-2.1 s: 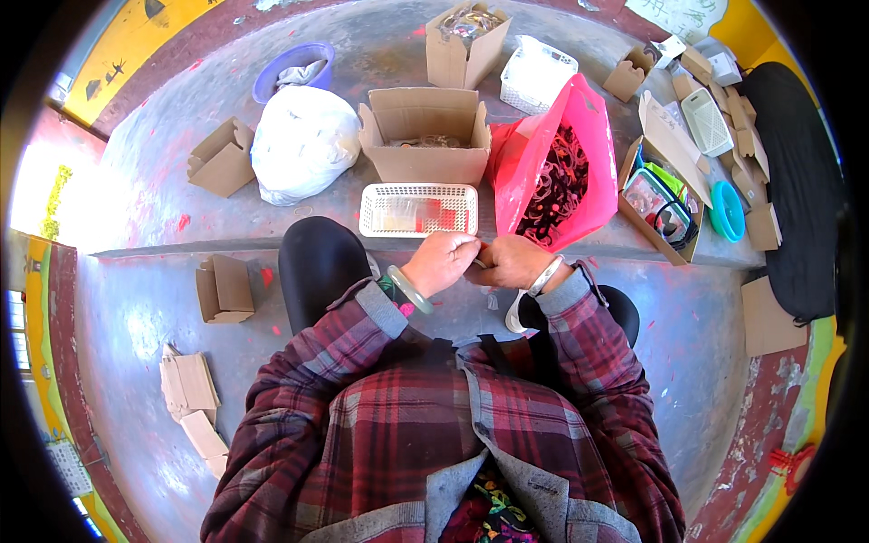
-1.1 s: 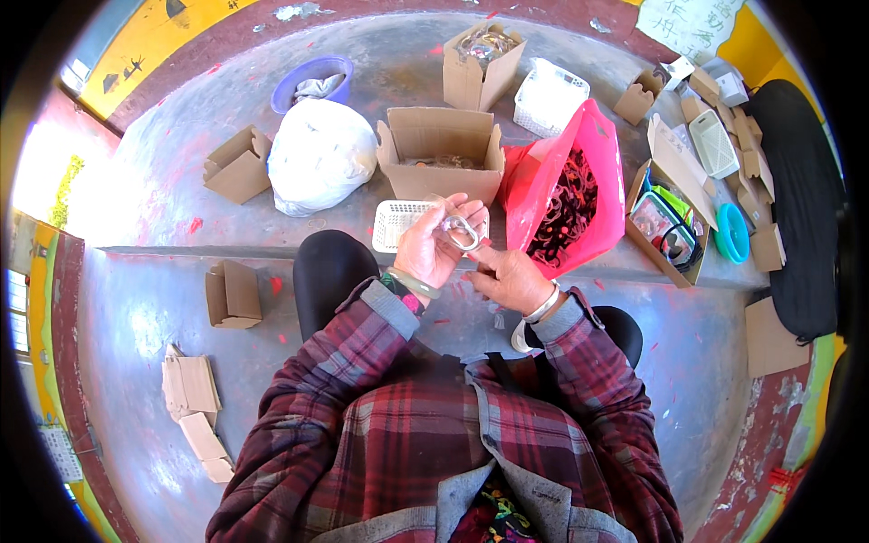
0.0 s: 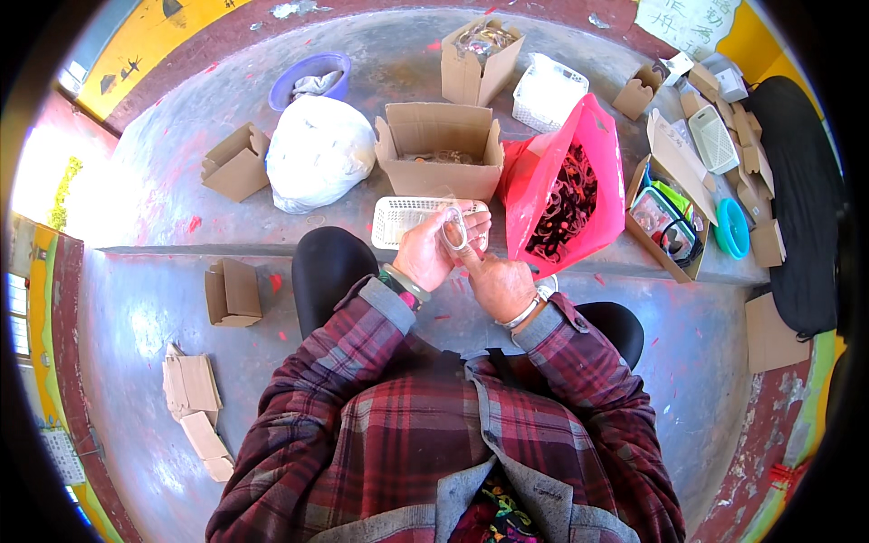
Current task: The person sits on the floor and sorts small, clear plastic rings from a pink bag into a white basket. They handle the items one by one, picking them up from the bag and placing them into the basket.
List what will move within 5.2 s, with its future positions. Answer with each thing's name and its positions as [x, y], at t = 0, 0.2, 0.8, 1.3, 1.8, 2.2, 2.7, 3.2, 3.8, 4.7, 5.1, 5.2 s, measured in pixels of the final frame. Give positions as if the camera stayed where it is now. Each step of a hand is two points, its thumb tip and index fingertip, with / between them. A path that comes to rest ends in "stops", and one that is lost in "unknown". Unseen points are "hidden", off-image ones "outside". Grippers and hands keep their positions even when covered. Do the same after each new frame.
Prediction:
small clear plastic packet with a pale ring: [454, 227] [456, 226] [456, 231] [458, 231] [455, 231] [428, 207] [488, 223] [481, 247] [485, 237] [484, 234] [475, 227] [463, 225]
left hand: [445, 206]/[473, 204] [440, 206]/[466, 203] [451, 214]/[478, 214] [459, 219]/[481, 219] [455, 217]/[480, 215] [420, 198]/[440, 182] [478, 240]/[491, 239] [479, 252]/[482, 243] [480, 246]/[487, 238] [469, 232]/[482, 227] [460, 225]/[474, 223] [449, 217]/[463, 216]
right hand: [477, 268]/[462, 235] [477, 267]/[463, 230] [472, 270]/[456, 237] [473, 274]/[455, 235] [472, 267]/[455, 233] [479, 238]/[479, 219] [503, 224]/[500, 219] [493, 249]/[488, 238] [495, 235]/[489, 231] [499, 227]/[491, 227] [491, 233]/[488, 236] [485, 241]/[486, 245]

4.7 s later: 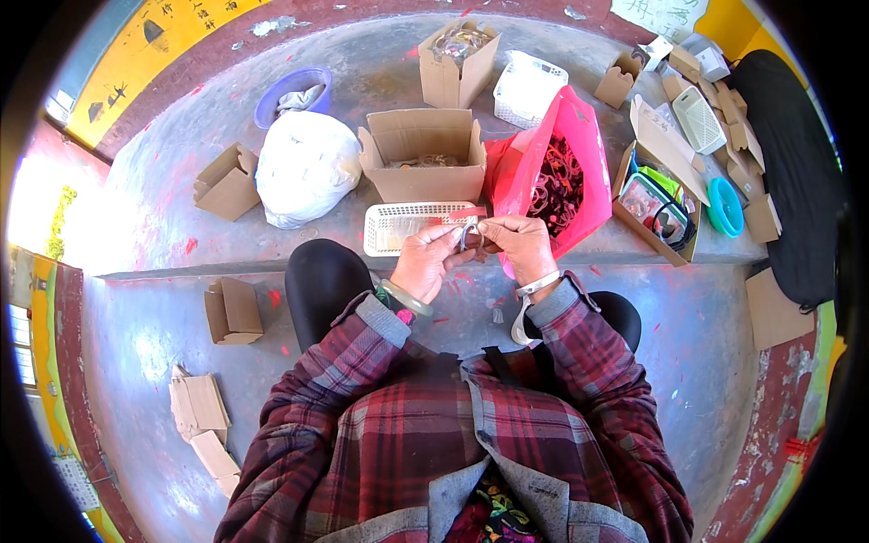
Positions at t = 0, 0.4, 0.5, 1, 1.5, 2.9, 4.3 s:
small clear plastic packet with a pale ring: [470, 233] [460, 227] [448, 227] [438, 215] [440, 215] [466, 237] [459, 247]
left hand: [455, 232]/[467, 227] [446, 226]/[460, 223] [434, 220]/[448, 217] [419, 209]/[431, 207] [420, 209]/[433, 205] [453, 230]/[466, 229] [454, 251]/[458, 252]
right hand: [483, 225]/[476, 226] [477, 232]/[475, 235] [472, 240]/[473, 244] [475, 235]/[474, 239] [465, 253]/[463, 253] [484, 228]/[481, 232] [468, 254]/[466, 239]

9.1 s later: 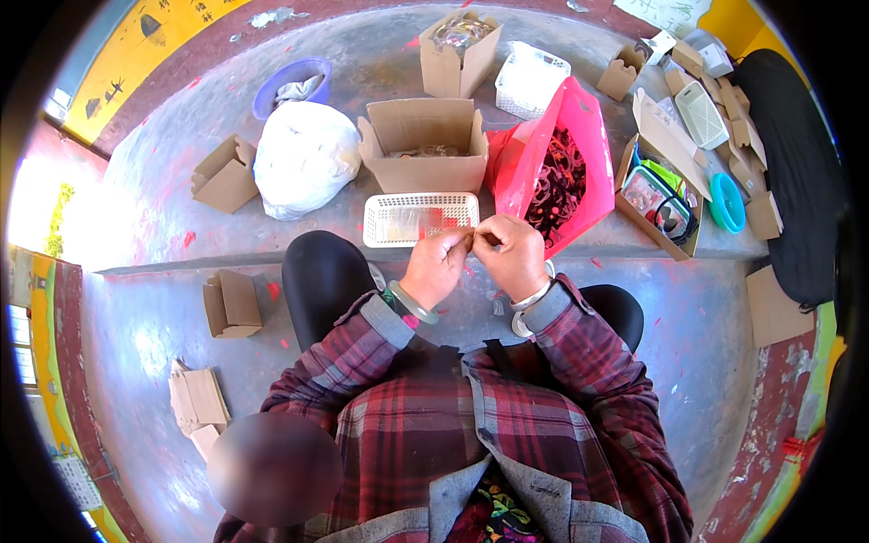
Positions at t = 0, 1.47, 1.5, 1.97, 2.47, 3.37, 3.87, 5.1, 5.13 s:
small clear plastic packet with a pale ring: [471, 246] [455, 266] [455, 267] [462, 271] [459, 274] [466, 261] [479, 271] [480, 285] [480, 285]
left hand: [465, 241]/[473, 232] [448, 245]/[461, 248] [448, 246]/[460, 249] [455, 249]/[468, 253] [457, 251]/[469, 255] [448, 245]/[465, 238] [466, 256]/[478, 251] [458, 259]/[476, 260] [457, 258]/[476, 259]
right hand: [482, 236]/[485, 235] [643, 356]/[641, 353] [634, 369]/[633, 367] [652, 362]/[651, 357] [630, 380]/[630, 375] [480, 253]/[478, 245] [490, 257]/[489, 254] [496, 267]/[486, 266] [495, 267]/[486, 266]

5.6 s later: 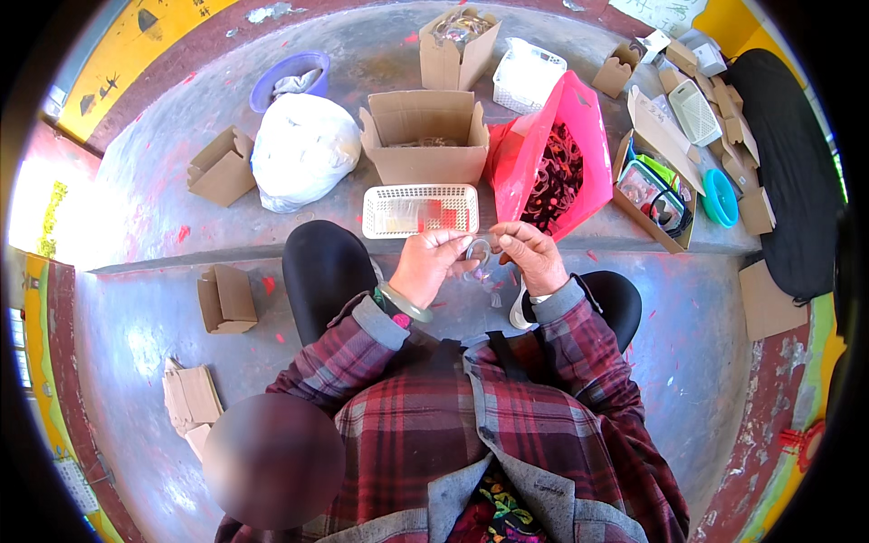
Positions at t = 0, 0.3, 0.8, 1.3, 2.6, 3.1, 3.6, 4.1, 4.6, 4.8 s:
small clear plastic packet with a pale ring: [479, 255] [486, 261] [497, 263] [483, 269] [494, 280] [500, 273] [420, 126] hidden hidden hidden
left hand: [464, 238]/[475, 234] [476, 246]/[487, 243] [475, 243]/[480, 235] [474, 268]/[474, 263] [483, 268]/[481, 267] [478, 260]/[479, 257] [397, 136]/[400, 137] [398, 198]/[404, 200] [419, 226]/[419, 224] [427, 224]/[430, 220]
right hand: [502, 240]/[494, 232] [498, 250]/[497, 248] [507, 245]/[508, 245] [487, 266]/[490, 263] [508, 260]/[513, 261] [514, 252]/[512, 246] [520, 236]/[512, 230] [515, 244]/[505, 246] [499, 256]/[492, 258] [494, 260]/[486, 262]

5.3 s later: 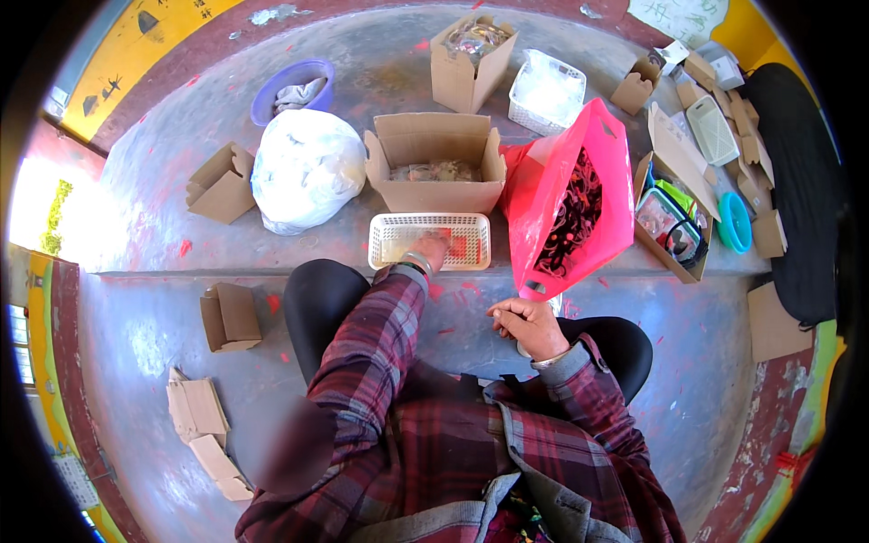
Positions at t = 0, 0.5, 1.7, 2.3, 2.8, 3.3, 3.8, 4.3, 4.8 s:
empty clear plastic packet with a red strip: hidden [442, 243] [468, 214] [486, 290] [486, 296] [491, 302] [488, 304] [484, 302] [483, 299]
left hand: [443, 245]/[441, 242] [439, 251]/[439, 249] [460, 224]/[463, 227] [486, 299]/[487, 300] [486, 303]/[487, 306] [492, 308]/[493, 307] [494, 316]/[496, 313] [487, 312]/[491, 308] [487, 312]/[491, 307]
right hand: [500, 314]/[492, 315] [500, 316]/[492, 317] [501, 308]/[495, 308] [502, 310]/[494, 311] [487, 324]/[482, 324] stops

